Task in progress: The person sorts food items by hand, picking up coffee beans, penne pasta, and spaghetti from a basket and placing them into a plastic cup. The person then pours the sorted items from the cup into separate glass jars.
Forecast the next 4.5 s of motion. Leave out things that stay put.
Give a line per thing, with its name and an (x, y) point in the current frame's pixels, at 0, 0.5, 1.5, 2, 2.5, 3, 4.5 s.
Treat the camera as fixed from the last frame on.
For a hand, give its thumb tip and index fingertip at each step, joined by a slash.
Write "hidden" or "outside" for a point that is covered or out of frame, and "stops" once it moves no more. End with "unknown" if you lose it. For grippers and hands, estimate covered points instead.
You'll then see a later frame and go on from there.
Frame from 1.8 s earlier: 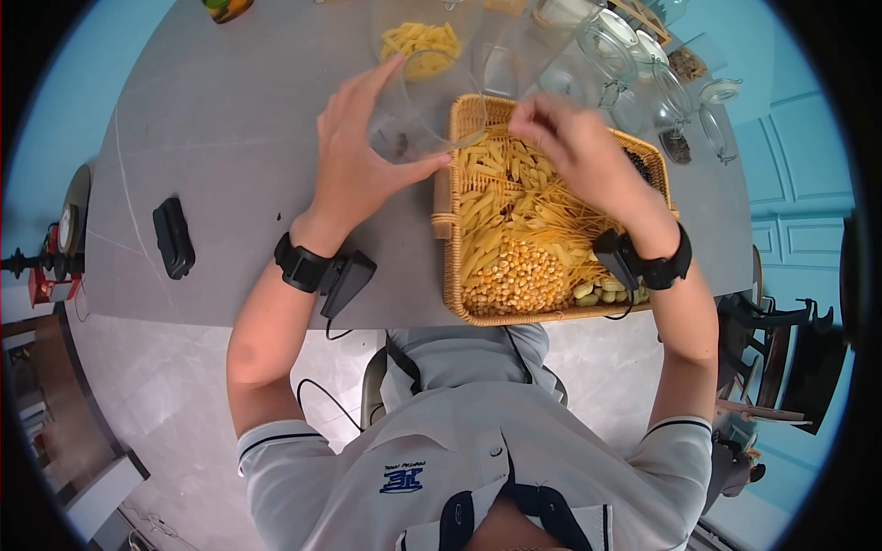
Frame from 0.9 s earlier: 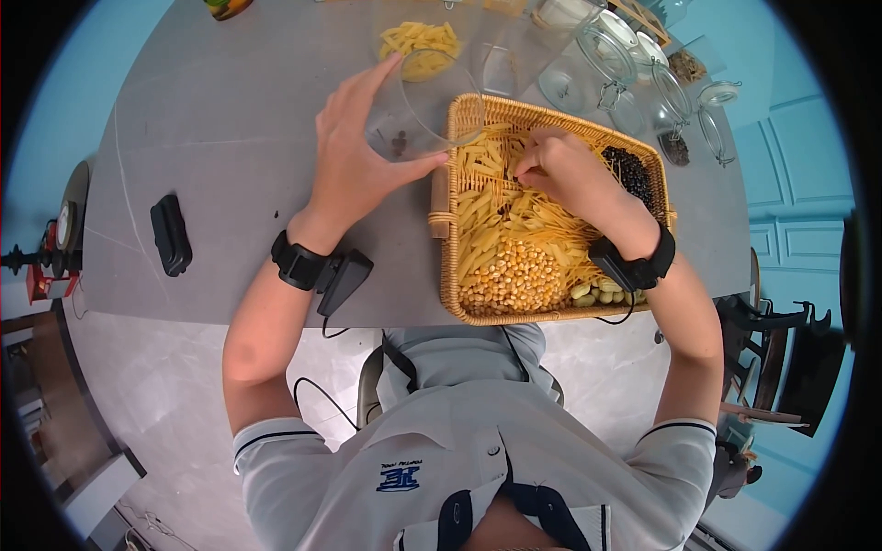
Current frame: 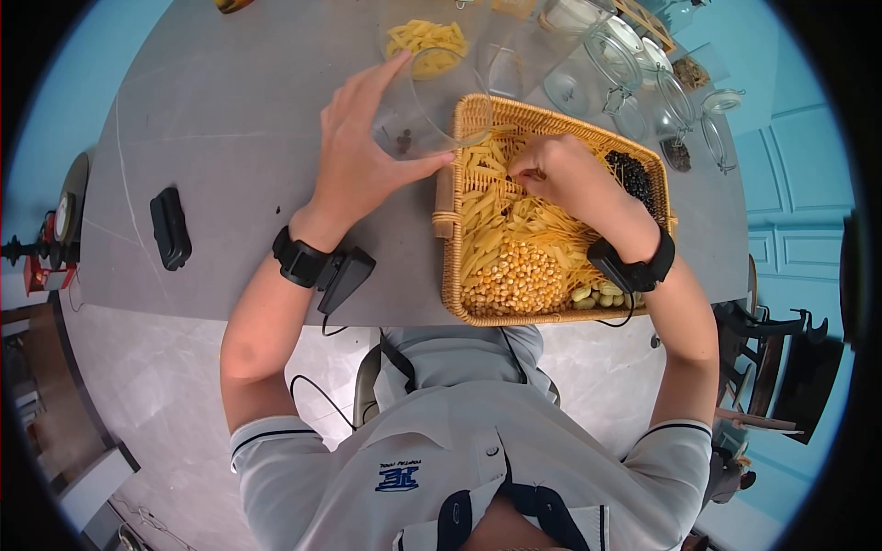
right hand: (526, 179)/(521, 173) (516, 178)/(514, 169) (514, 128)/(510, 117) (520, 162)/(515, 156) (469, 106)/(463, 85) (492, 167)/(484, 159) (514, 199)/(510, 192)

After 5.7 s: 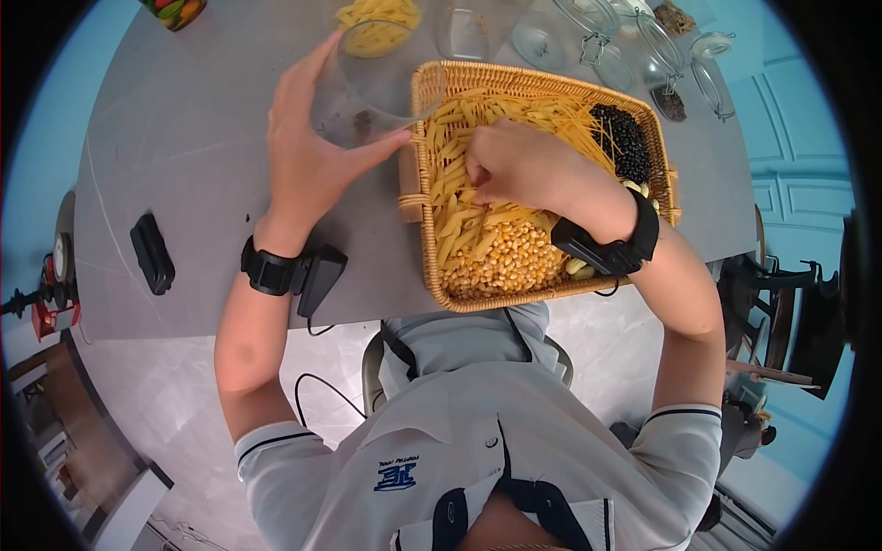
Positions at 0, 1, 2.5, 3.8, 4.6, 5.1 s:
right hand: (478, 197)/(482, 177) (481, 57)/(476, 39) (482, 192)/(480, 175) (496, 188)/(493, 186) (456, 186)/(450, 174) (440, 209)/(431, 198)

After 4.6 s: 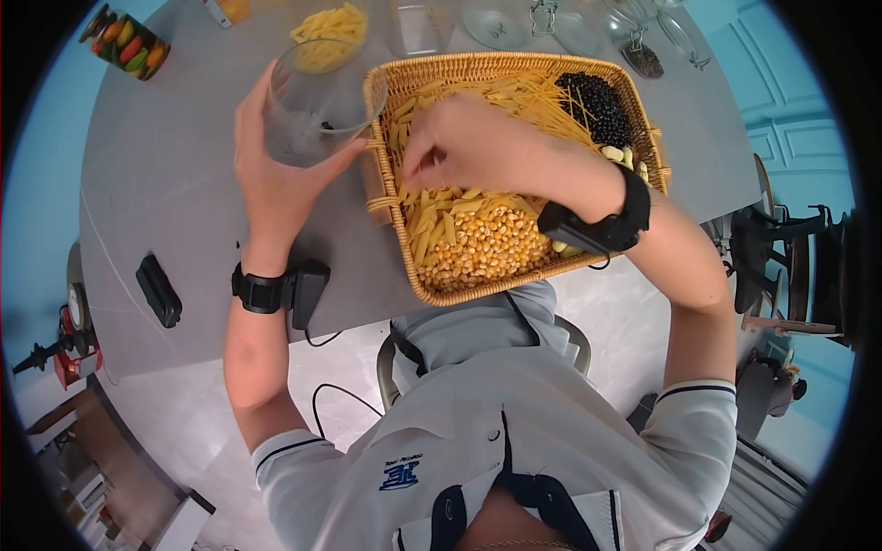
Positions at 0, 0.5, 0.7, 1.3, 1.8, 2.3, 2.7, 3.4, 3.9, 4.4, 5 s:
right hand: (419, 182)/(412, 172) (413, 207)/(403, 198) (417, 183)/(407, 171) (375, 84)/(362, 72) (462, 183)/(442, 172) (453, 126)/(432, 112) (459, 147)/(443, 137) (441, 172)/(432, 165) (433, 191)/(424, 184) (430, 195)/(432, 184) (445, 171)/(433, 160)

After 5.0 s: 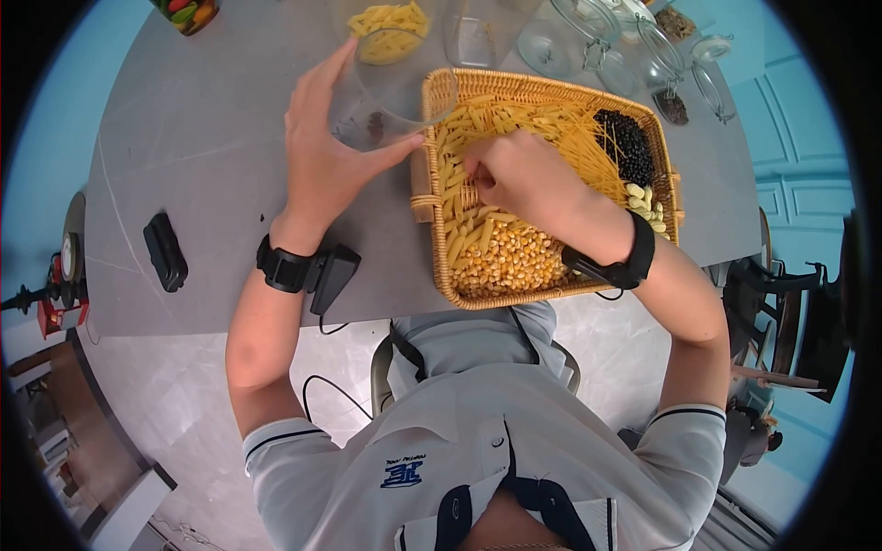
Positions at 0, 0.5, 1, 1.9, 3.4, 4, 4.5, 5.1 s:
clear plastic cup: (391, 90) (392, 89) (392, 88) (390, 89) (390, 92) (371, 86) (564, 36) (780, 121)
right hand: (486, 182)/(477, 169) (485, 190)/(477, 172) (479, 184)/(476, 174) (459, 56)/(455, 42) (445, 121)/(445, 112) (428, 74)/(445, 15) (492, 102)/outside (768, 131)/(799, 114)

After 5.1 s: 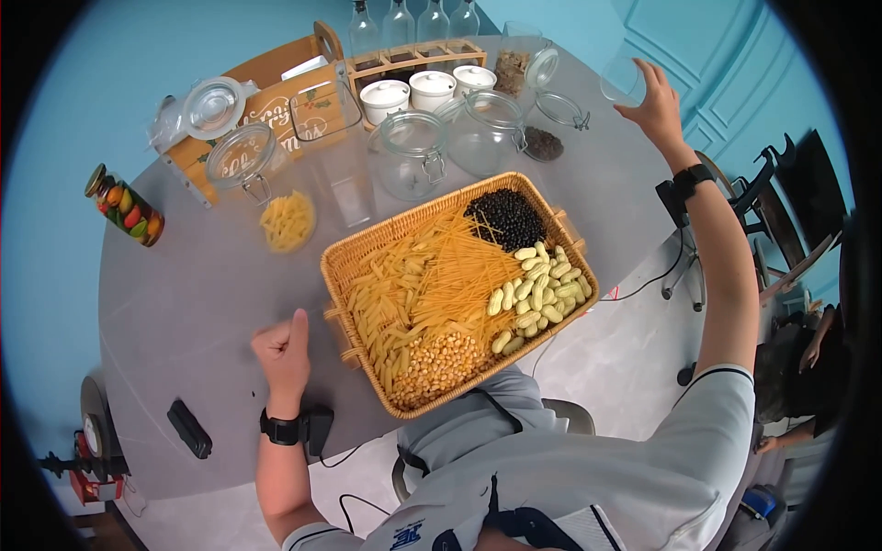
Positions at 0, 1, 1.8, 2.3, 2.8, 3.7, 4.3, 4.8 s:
clear plastic cup: (624, 83) (589, 69) (418, 242) (433, 223) (453, 233) (442, 227) (435, 240) (431, 221)
first handful of black beans: hidden hidden hidden hidden (515, 209) (487, 201) hidden hidden
left hand: (300, 310)/(284, 346) (304, 312)/(294, 341) (454, 280)/(376, 184) (449, 271)/(417, 168) (469, 278)/(435, 184) (456, 269)/(428, 179) (459, 275)/(446, 182) (448, 265)/(425, 170)
right hand: (621, 102)/(635, 57) (593, 84)/(598, 45) (496, 224)/(472, 179) (517, 235)/(490, 207) (511, 223)/(506, 210) (469, 189)/(461, 197) (437, 232)/(419, 236) (511, 227)/(493, 203)

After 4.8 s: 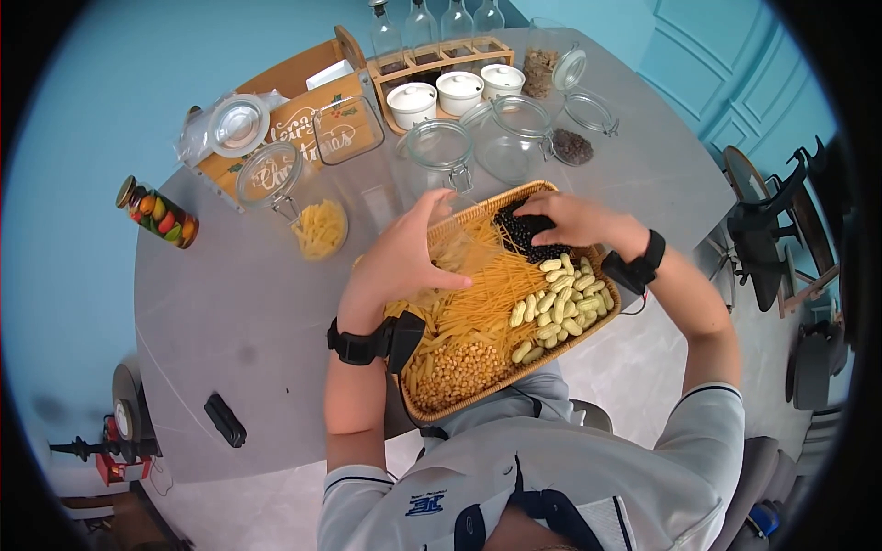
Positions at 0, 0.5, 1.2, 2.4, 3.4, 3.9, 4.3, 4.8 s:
second handful of black beans: hidden (530, 226) (523, 201) hidden hidden hidden hidden hidden
third handful of black beans: hidden hidden hidden (532, 230) (545, 218) (465, 219) (440, 260) (435, 256)
right hand: (537, 239)/(520, 213) (527, 240)/(517, 224) (508, 194)/(501, 200) (547, 255)/(523, 219) (529, 217)/(526, 220) (455, 242)/(448, 243) (471, 218)/(449, 221) (512, 208)/(492, 199)

